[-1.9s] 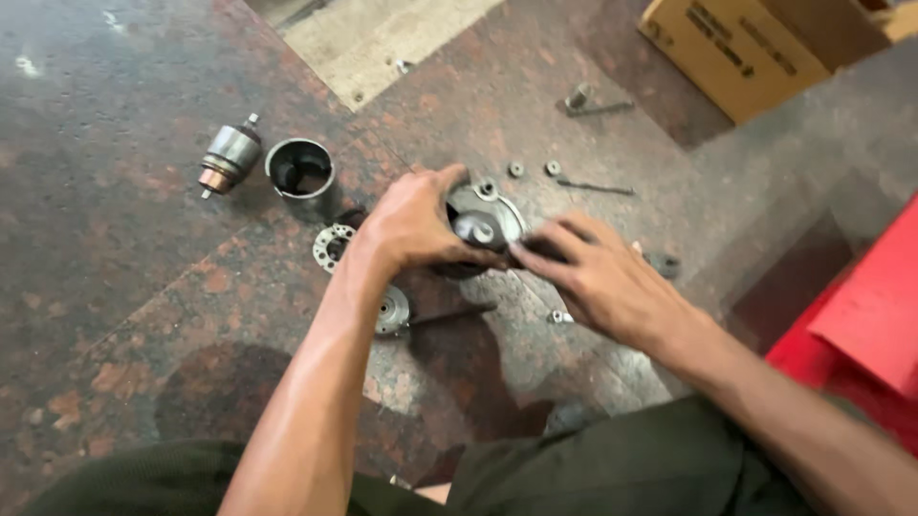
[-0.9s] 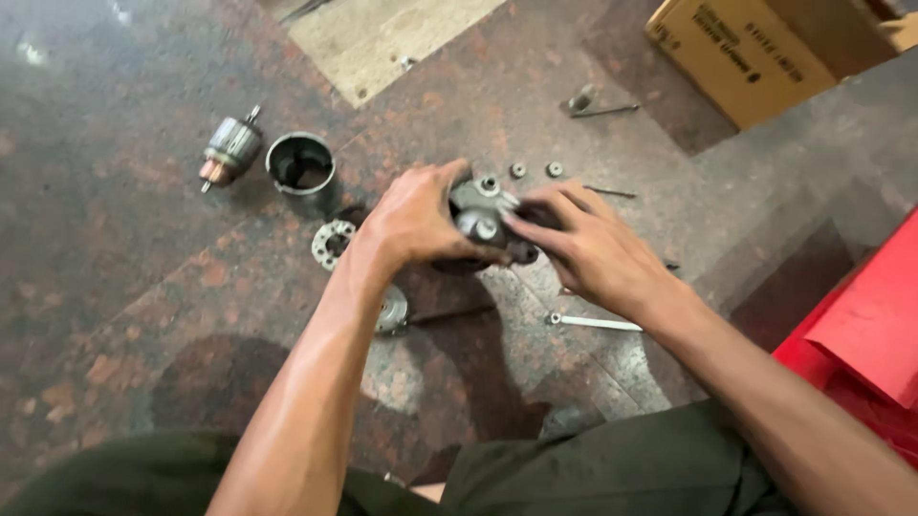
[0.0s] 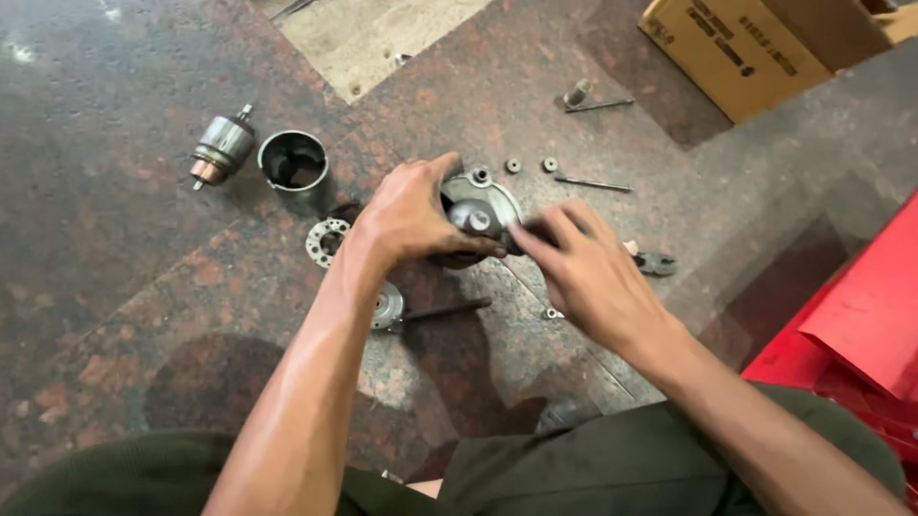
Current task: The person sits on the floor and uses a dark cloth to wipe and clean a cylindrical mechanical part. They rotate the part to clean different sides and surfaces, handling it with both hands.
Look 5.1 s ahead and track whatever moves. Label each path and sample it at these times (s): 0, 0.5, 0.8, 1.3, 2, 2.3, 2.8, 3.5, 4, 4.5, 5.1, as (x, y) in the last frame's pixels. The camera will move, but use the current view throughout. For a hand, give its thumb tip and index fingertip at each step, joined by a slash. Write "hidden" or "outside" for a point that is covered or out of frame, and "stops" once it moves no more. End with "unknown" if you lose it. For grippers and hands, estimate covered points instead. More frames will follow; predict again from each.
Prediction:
gray metal starter motor housing: (473, 219) (474, 215) (470, 217) (477, 228) (469, 216) (473, 214) (476, 200) (482, 196) (471, 208) (471, 214) (468, 219)
small dark cloth: (532, 232) (534, 247) (533, 244) (524, 216) (532, 247) (540, 255) (535, 224) (548, 220) (511, 217) stops
left hand: (494, 257)/(458, 191) (500, 241)/(452, 168) (494, 244)/(446, 181) (488, 264)/(453, 190) (494, 243)/(448, 167) (497, 240)/(450, 166) (510, 232)/(446, 183) (506, 226)/(446, 175) (497, 235)/(426, 168) (487, 238)/(444, 159) (472, 241)/(444, 163)
right hand: (549, 264)/(508, 226) (543, 272)/(514, 229) (547, 270)/(513, 230) (543, 253)/(501, 216) (550, 278)/(515, 227) (557, 289)/(525, 250) (536, 210)/(536, 209) (541, 208)/(544, 226) (514, 232)/(514, 206) (511, 243)/(508, 203) (510, 252)/(505, 210)

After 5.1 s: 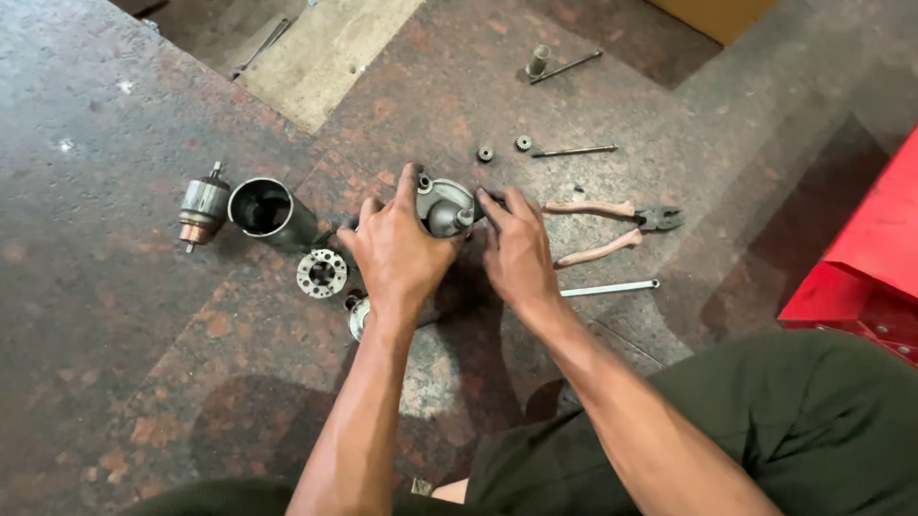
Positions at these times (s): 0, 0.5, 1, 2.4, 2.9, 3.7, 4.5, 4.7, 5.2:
small dark cloth: (489, 202) (495, 205) (488, 217) (485, 205) (479, 203) (473, 203) (480, 202) (486, 210) (476, 189)
left hand: (455, 236)/(409, 165) (468, 231)/(414, 159) (460, 229)/(413, 157) (452, 220)/(405, 151) (450, 219)/(399, 151) (455, 217)/(410, 149) (450, 220)/(417, 152) stops
right hand: (498, 238)/(483, 197) (489, 245)/(480, 199) (484, 228)/(483, 193) (489, 239)/(486, 190) (481, 217)/(478, 179) (479, 219)/(466, 186) (483, 217)/(462, 189) (488, 224)/(462, 195) (488, 217)/(462, 187)

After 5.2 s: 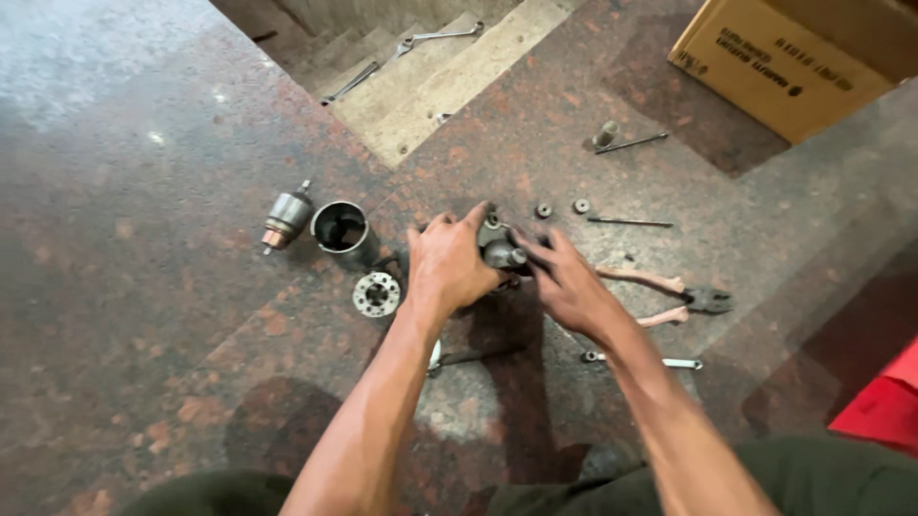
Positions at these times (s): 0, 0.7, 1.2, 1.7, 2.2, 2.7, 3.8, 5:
gray metal starter motor housing: (496, 254) (497, 254) (492, 277) (496, 279) (496, 278) (492, 280) (501, 273) (503, 267)
small dark cloth: (531, 244) (530, 243) (527, 254) (515, 255) (503, 272) (503, 265) (519, 257) (519, 263)
left hand: (501, 271)/(481, 202) (505, 286)/(472, 201) (494, 317)/(469, 228) (488, 302)/(472, 279) (477, 289)/(476, 283) (488, 298)/(481, 283) (489, 290)/(488, 282) (493, 286)/(490, 278)
right hand: (538, 272)/(518, 240) (536, 260)/(510, 235) (515, 266)/(513, 259) (512, 278)/(508, 252) (495, 297)/(489, 268) (488, 292)/(488, 265) (518, 277)/(523, 254) (517, 291)/(515, 257)

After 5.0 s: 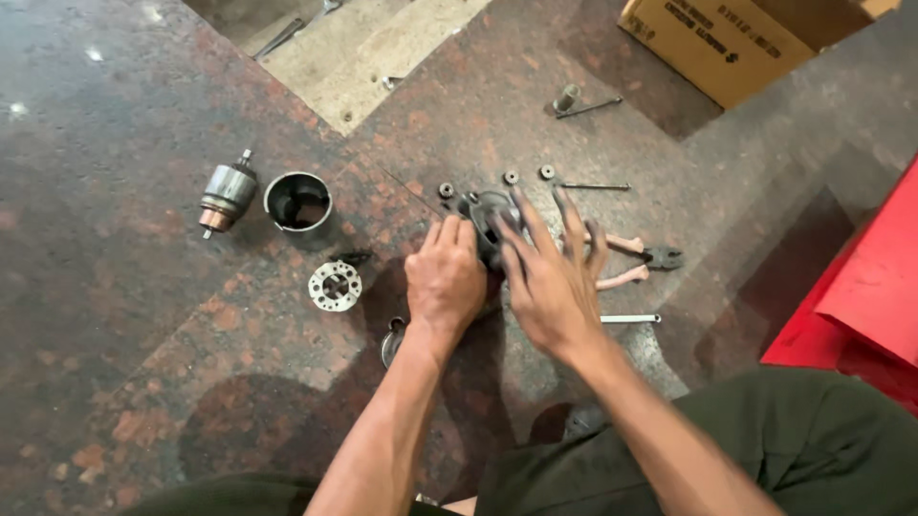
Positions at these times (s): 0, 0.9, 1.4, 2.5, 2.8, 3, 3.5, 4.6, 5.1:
small dark cloth: (506, 226) (514, 227) (519, 220) (525, 224) (528, 221) (535, 203) (541, 210) (552, 226) (548, 242)
left hand: (477, 252)/(473, 244) (474, 249)/(474, 245) (483, 260)/(477, 246) (509, 258)/(482, 236) (511, 257)/(486, 237) (501, 253)/(486, 238) (508, 256)/(488, 241) (510, 250)/(485, 231) (491, 243)/(483, 231)
right hand: (508, 254)/(500, 220) (505, 254)/(504, 216) (516, 224)/(526, 215) (520, 233)/(518, 202) (526, 233)/(528, 210) (517, 206)/(540, 200) (520, 209)/(536, 217) (531, 225)/(547, 213) (523, 217)/(549, 225)

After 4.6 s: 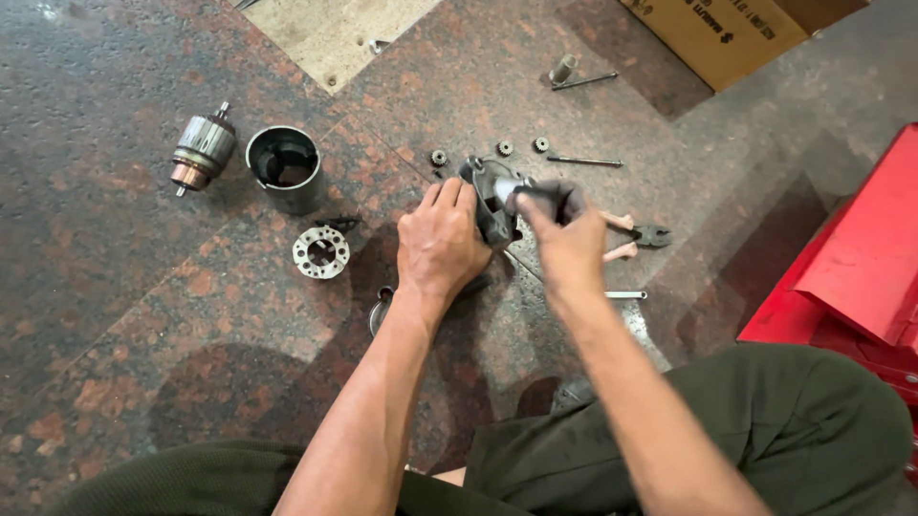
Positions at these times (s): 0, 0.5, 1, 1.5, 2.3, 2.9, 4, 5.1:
gray metal starter motor housing: (489, 202) (489, 206) (487, 200) (487, 200) (491, 202) (453, 192) (457, 200) (457, 190)
small dark cloth: (539, 202) (535, 218) (536, 188) (537, 190) (543, 192) (520, 204) (501, 200) (493, 174)
left hand: (495, 225)/(472, 203) (477, 216)/(469, 204) (478, 223)/(470, 205) (484, 221)/(470, 207) (493, 235)/(480, 211) (455, 244)/(431, 186) (462, 252)/(444, 157) (474, 235)/(433, 154)
right hand: (518, 200)/(535, 189) (511, 192)/(536, 201) (515, 182)/(536, 188) (509, 177)/(534, 172) (513, 181)/(537, 170) (521, 193)/(517, 186) (481, 189)/(486, 204) (471, 169)/(483, 176)

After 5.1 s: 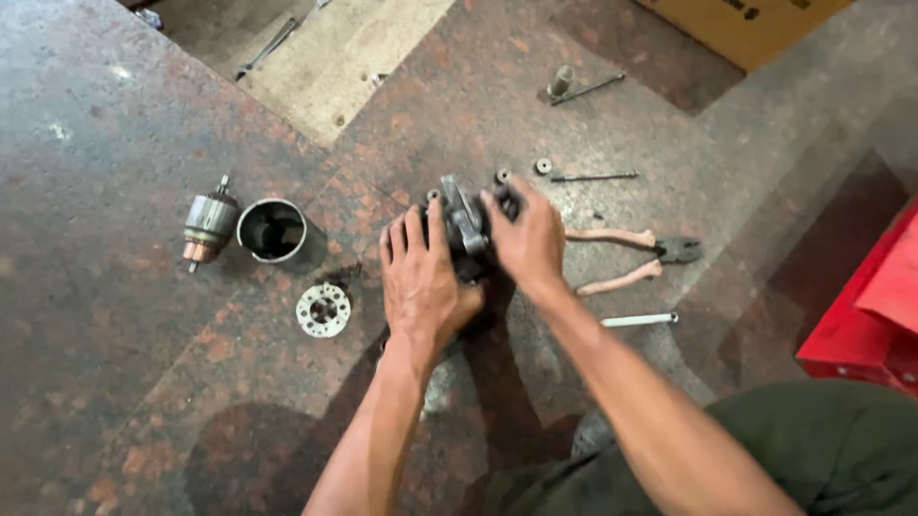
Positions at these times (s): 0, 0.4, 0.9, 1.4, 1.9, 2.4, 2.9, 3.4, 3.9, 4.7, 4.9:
gray metal starter motor housing: (463, 232) (465, 228) (461, 237) (457, 234) (448, 236) (446, 236) (443, 237) (444, 236) (439, 241) stops
small dark cloth: (506, 205) (507, 200) (500, 211) (491, 211) (483, 209) (475, 209) (468, 211) (466, 204) (468, 207) stops
left hand: (487, 276)/(434, 200) (481, 280)/(434, 200) (473, 282)/(430, 202) (476, 290)/(432, 205) (468, 284)/(427, 202) (471, 288)/(426, 206) (471, 283)/(420, 205) (473, 285)/(421, 209) (470, 281)/(415, 206) (469, 280)/(409, 207) (471, 288)/(410, 216)
right hand: (481, 204)/(497, 207) (479, 188)/(498, 176) (475, 192)/(497, 176) (474, 199)/(491, 184) (463, 197)/(483, 183) (461, 196)/(475, 182) (457, 196)/(469, 183) (457, 199)/(468, 187) (450, 207)/(463, 200) stops

